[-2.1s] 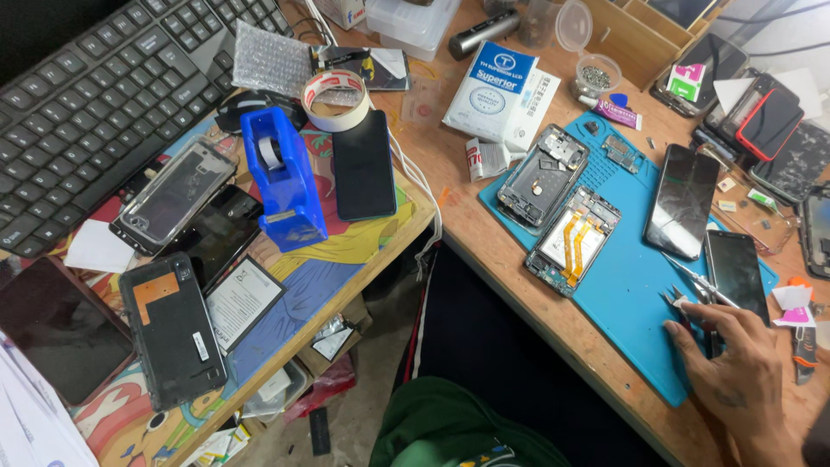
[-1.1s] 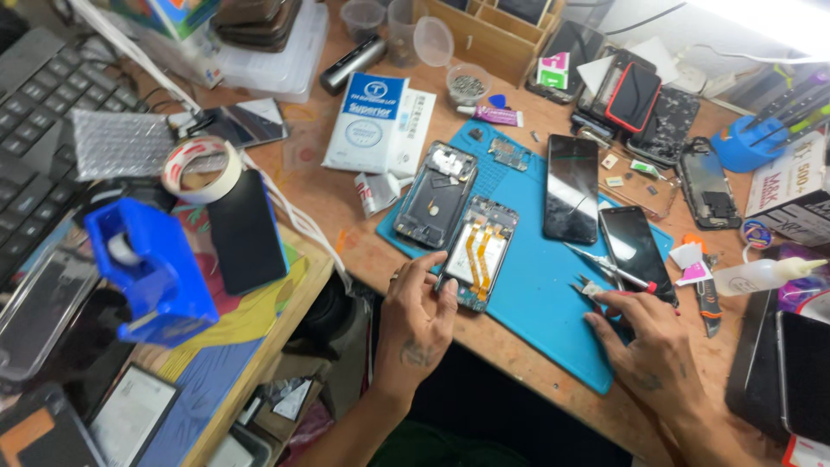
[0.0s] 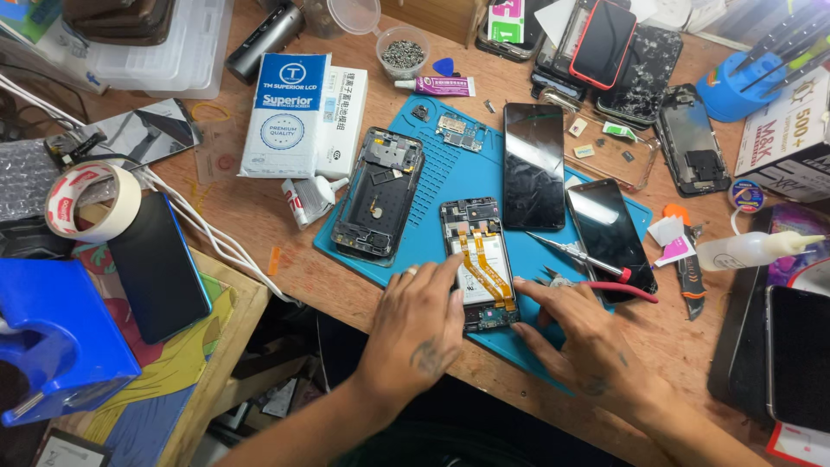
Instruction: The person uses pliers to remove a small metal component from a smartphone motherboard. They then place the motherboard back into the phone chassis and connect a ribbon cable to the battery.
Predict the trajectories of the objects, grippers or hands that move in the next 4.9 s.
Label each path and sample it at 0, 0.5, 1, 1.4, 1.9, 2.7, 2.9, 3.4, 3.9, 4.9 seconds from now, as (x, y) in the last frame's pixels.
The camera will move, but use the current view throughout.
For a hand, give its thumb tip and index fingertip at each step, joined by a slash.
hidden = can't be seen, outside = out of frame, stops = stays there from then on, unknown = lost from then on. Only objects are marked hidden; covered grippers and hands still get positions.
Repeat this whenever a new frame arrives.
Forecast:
wide orange ribbon cable: (489, 269) (489, 269) (489, 269) (489, 269) (491, 266) (498, 289) (490, 288) (427, 212) (433, 236) (430, 242)
left hand: (457, 294)/(453, 257) (480, 313)/(473, 270) (481, 338)/(469, 295) (482, 336)/(464, 309) (483, 335)/(467, 312) (487, 326)/(474, 299) (494, 328)/(482, 307) (431, 246)/(429, 233) (429, 256)/(416, 245) (479, 336)/(464, 315)
right hand: (518, 333)/(518, 277) (527, 307)/(529, 286) (512, 314)/(515, 297) (513, 316)/(515, 301) (512, 318)/(513, 304) (549, 317)/(560, 289) (535, 334)/(548, 307) (527, 332)/(527, 315) (538, 312)/(541, 298) (502, 312)/(504, 298)

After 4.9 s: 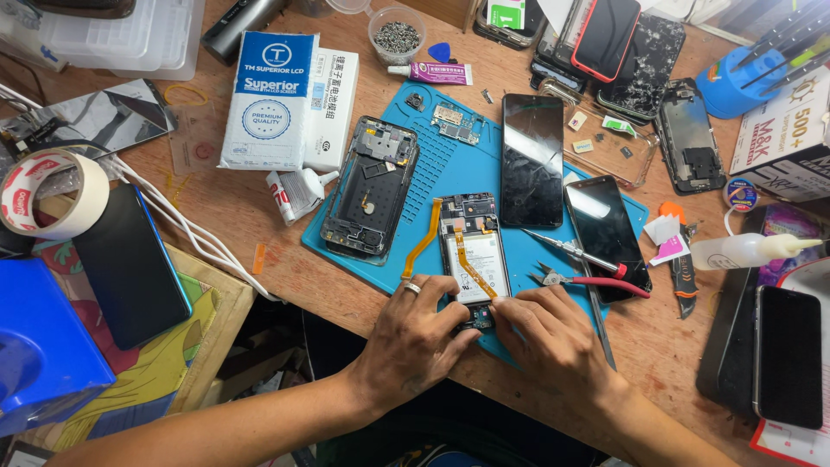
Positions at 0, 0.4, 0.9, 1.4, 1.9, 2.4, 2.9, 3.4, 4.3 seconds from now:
narrow orange ribbon cable: (471, 269) (471, 269) (453, 277) (464, 283) (430, 254) (407, 235) stops
left hand: (475, 340)/(461, 318) (476, 341)/(460, 319) (476, 334)/(464, 309) (453, 295)/(461, 280) (413, 257)/(431, 238) (474, 335)/(461, 312) (475, 335)/(464, 320) (472, 336)/(459, 309) (471, 328)/(461, 312)
right hand: (500, 314)/(503, 301) (497, 317)/(501, 303) (501, 313)/(512, 296) (525, 314)/(540, 307) (536, 294)/(545, 281) (519, 312)/(522, 293) (523, 317)/(524, 290) (509, 332)/(517, 289) (503, 329)/(513, 293)

